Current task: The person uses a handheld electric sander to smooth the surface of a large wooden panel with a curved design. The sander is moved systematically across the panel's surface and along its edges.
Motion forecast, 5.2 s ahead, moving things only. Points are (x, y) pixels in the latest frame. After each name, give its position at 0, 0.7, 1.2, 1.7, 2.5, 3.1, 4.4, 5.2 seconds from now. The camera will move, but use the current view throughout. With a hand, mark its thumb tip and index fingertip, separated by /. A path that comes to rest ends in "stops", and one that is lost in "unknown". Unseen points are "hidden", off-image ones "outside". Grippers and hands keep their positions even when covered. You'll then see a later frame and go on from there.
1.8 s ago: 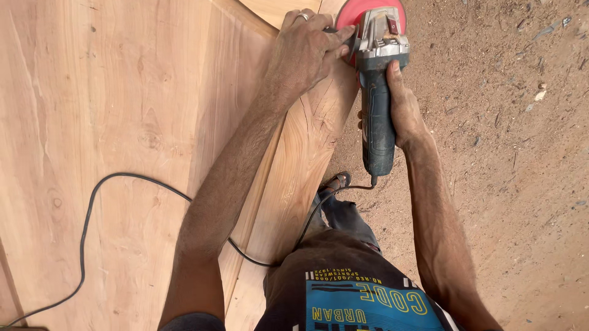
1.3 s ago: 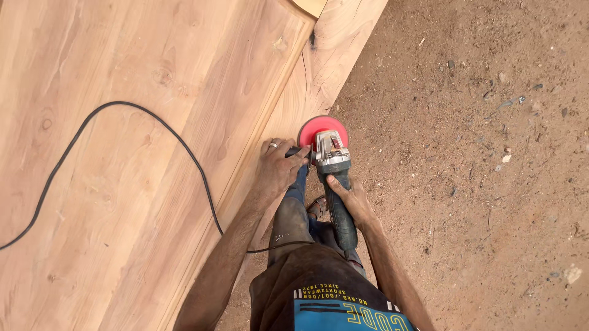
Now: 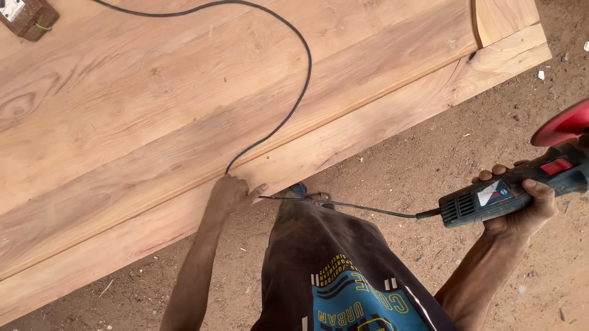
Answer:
corded electric sander with red disc: (543, 175) (319, 165) (323, 164) (398, 131) (338, 176) (222, 218) (380, 177) (346, 169)
left hand: (263, 190)/(236, 204) (281, 197)/(265, 176) (300, 196)/(286, 190) (365, 149)/(353, 140) (302, 175)/(298, 162) (187, 243)/(176, 234) (312, 184)/(303, 177) (238, 173)/(209, 166)
right hand: (528, 183)/(517, 167) (326, 187)/(323, 168) (326, 175)/(334, 166) (397, 139)/(400, 139) (342, 174)/(337, 189) (217, 221)/(236, 215) (371, 195)/(374, 184) (428, 152)/(432, 139)

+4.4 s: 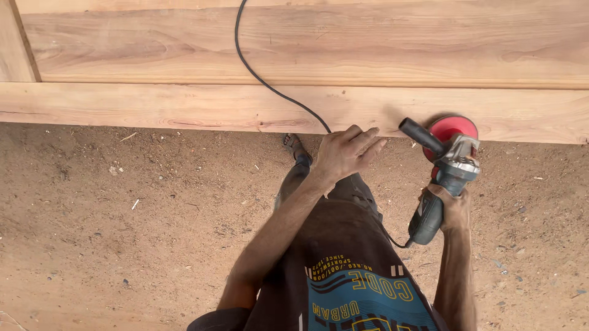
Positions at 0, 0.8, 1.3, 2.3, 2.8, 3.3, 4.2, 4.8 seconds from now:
corded electric sander with red disc: (451, 175) (431, 147) (413, 122) (260, 127) (333, 130) (274, 131) (308, 143) (123, 129)
left hand: (380, 144)/(373, 130) (303, 90)/(278, 67) (260, 106)/(248, 79) (230, 135)/(224, 123) (305, 128)/(296, 116) (242, 132)/(244, 119) (275, 151)/(274, 136) (103, 143)/(93, 133)
right hand: (430, 188)/(437, 177) (540, 179)/(553, 167) (391, 135)/(412, 116) (257, 131)/(271, 123) (335, 133)/(341, 143) (271, 132)/(283, 132) (307, 146)/(320, 154) (118, 130)/(146, 127)

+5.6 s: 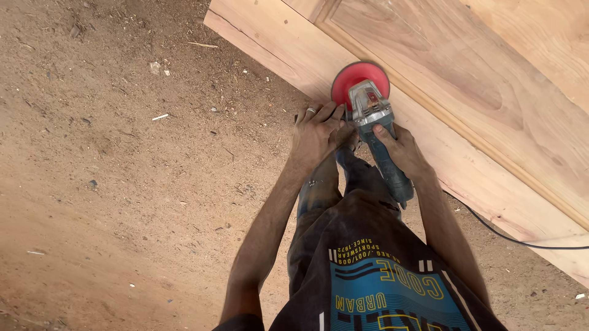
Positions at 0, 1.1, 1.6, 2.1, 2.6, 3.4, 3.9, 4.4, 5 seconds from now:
corded electric sander with red disc: (375, 124) (256, 7) (311, 86) (222, 37) (308, 93) (501, 217) outside outside (572, 30)
left hand: (339, 125)/(342, 106) (230, 34)/(227, 7) (283, 98)/(283, 77) (208, 62)/(201, 45) (278, 110)/(277, 90) (448, 207)/(483, 180) (471, 284)/(488, 244) (491, 274)/(489, 248) (478, 81)/(467, 59)
right hand: (378, 127)/(376, 132) (265, 21)/(287, 37) (320, 93)/(332, 89) (232, 46)/(254, 41) (317, 104)/(332, 100) (457, 206)/(487, 198) (576, 262)/(577, 247) (556, 251)/(554, 227) (460, 257)/(441, 241)

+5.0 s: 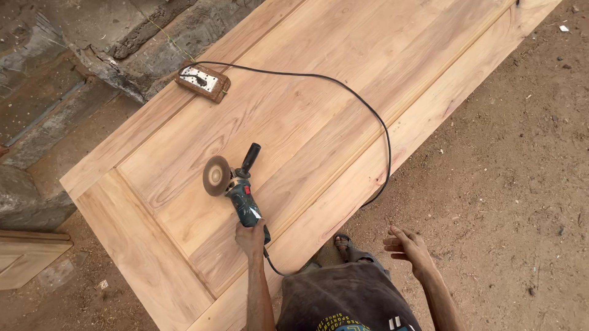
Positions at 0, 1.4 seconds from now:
left hand: (262, 219)/(251, 222) (351, 186)/(326, 174)
right hand: (393, 227)/(390, 232) (511, 232)/(495, 235)

